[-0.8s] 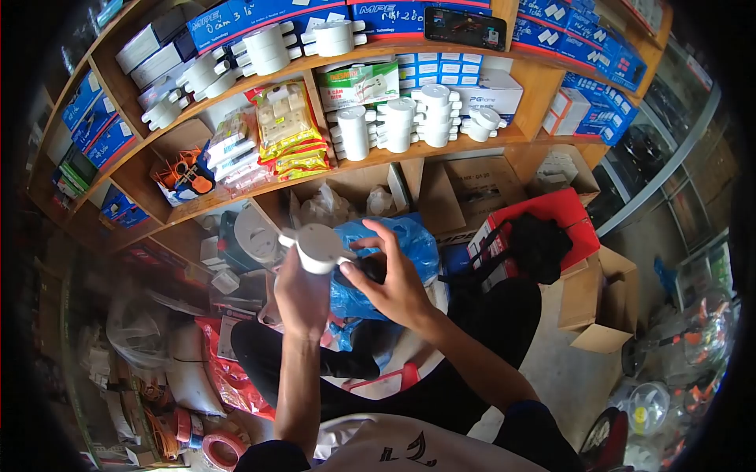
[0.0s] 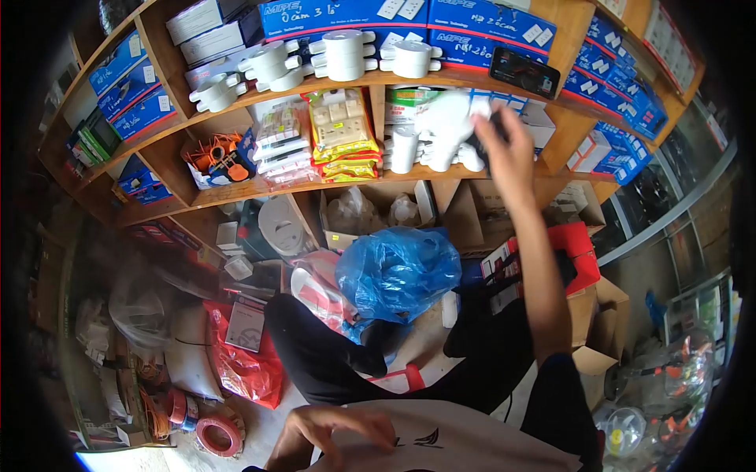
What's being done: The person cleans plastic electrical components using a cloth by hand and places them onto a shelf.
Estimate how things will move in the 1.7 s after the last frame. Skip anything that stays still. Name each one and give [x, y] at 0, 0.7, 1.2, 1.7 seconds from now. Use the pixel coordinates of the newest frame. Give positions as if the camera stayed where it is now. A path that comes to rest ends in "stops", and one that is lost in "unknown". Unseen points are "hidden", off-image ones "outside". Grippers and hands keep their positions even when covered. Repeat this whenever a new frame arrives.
white round plastic junction box: [449, 114] [427, 65] [415, 42] [415, 42]
small black cloth: [490, 136] [480, 111] [472, 95] [438, 277]

